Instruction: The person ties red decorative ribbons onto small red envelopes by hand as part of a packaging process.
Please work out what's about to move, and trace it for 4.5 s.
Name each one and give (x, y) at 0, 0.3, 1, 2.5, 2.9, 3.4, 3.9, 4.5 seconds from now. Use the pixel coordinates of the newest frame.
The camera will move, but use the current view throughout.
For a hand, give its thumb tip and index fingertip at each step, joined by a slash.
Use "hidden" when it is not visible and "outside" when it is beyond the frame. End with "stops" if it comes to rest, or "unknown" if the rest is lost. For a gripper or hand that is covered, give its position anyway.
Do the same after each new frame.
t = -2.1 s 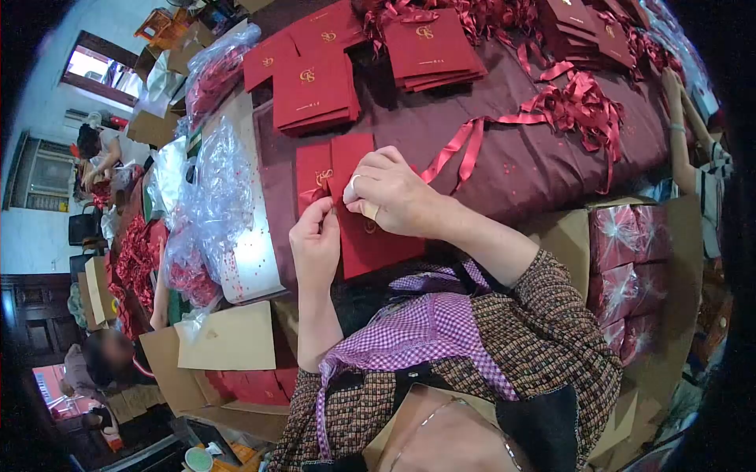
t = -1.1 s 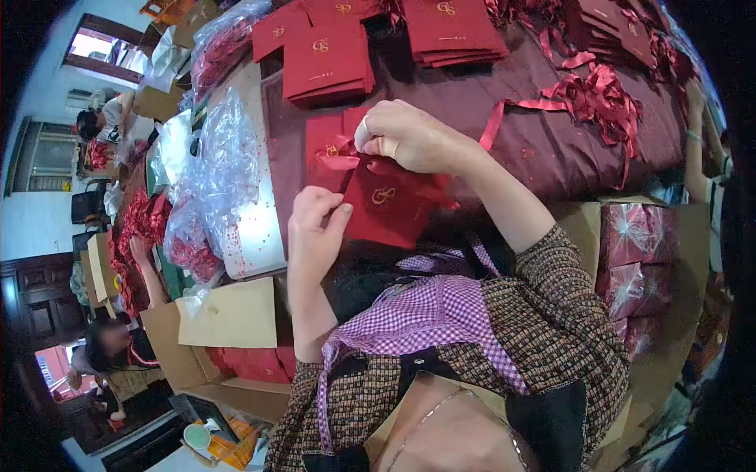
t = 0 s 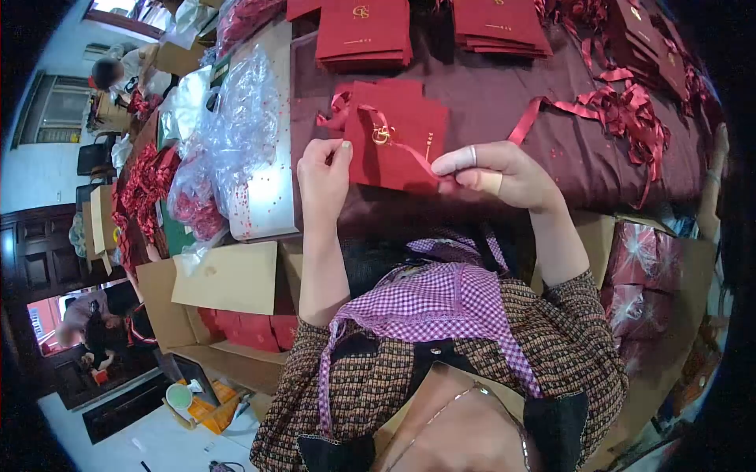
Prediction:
red envelope with gold logo: (397, 142) (399, 137) (402, 135) (421, 129) (423, 131) (424, 132) (424, 129) (422, 124)
red satin ribbon: (402, 146) (389, 147) (392, 133) (399, 112) (406, 115) stops
left hand: (345, 146)/(342, 145) (351, 153)/(353, 145) (351, 150)/(351, 144) (380, 155)/(375, 142) (380, 158)/(376, 143) (383, 157)/(381, 143) (383, 157)/(380, 146) (386, 156)/(387, 143)
right hand: (463, 181)/(439, 170) (436, 169)/(425, 157) (416, 193)/(412, 186) (400, 147)/(401, 138) (409, 159)/(413, 151) (406, 157)/(411, 150) (403, 159)/(410, 157) (410, 158)/(415, 153)

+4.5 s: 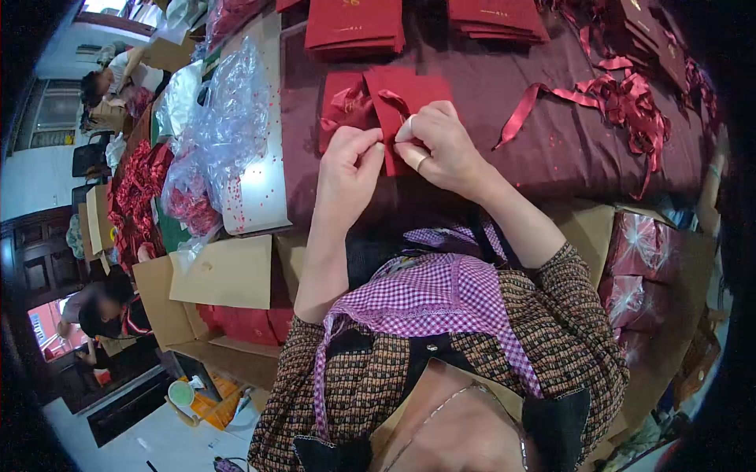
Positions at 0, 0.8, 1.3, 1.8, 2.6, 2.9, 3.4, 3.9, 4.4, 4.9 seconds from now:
red envelope with gold logo: (416, 112) (425, 185) (434, 197) (420, 152) (490, 1) (495, 0) (508, 22) (601, 22) (531, 26) (546, 19)
red satin ribbon: (395, 106) (399, 170) (363, 145) (404, 86) outside outside outside outside (533, 1) outside
stack of red envelopes: (496, 19) (496, 19) (496, 19) (496, 19) (496, 19) (500, 10) (511, 32) (600, 30) (531, 36) (546, 31)
left hand: (378, 146)/(379, 132) (374, 173)/(379, 167) (323, 137)/(332, 134) (370, 100)/(387, 89) outside outside (490, 4)/(480, 17) outside (526, 25)/outside (532, 7)/outside
right hand: (404, 147)/(409, 142) (408, 153)/(402, 145) (419, 153)/(425, 151) (460, 207)/(421, 117) (511, 43)/(498, 0) (520, 3)/outside (537, 25)/(530, 21) (621, 33)/(621, 35) (548, 34)/(568, 29) (575, 20)/(593, 16)

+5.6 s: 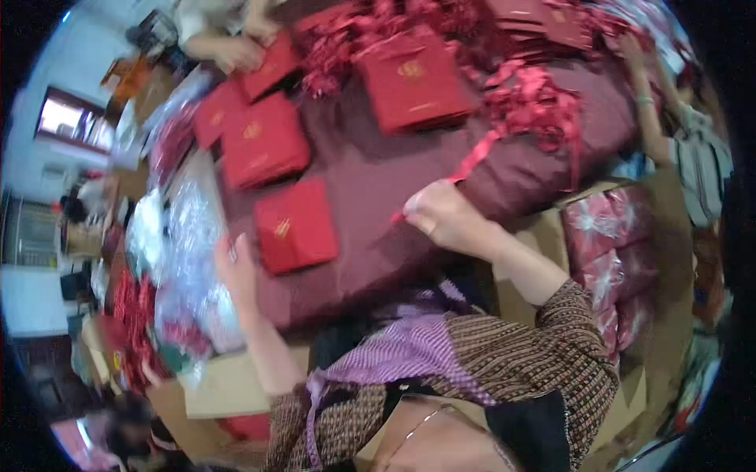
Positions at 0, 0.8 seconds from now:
red satin ribbon: (472, 159) (428, 177)
left hand: (244, 234)/(238, 233) (285, 223)/(268, 223)
right hand: (413, 222)/(413, 215) (376, 226)/(371, 216)

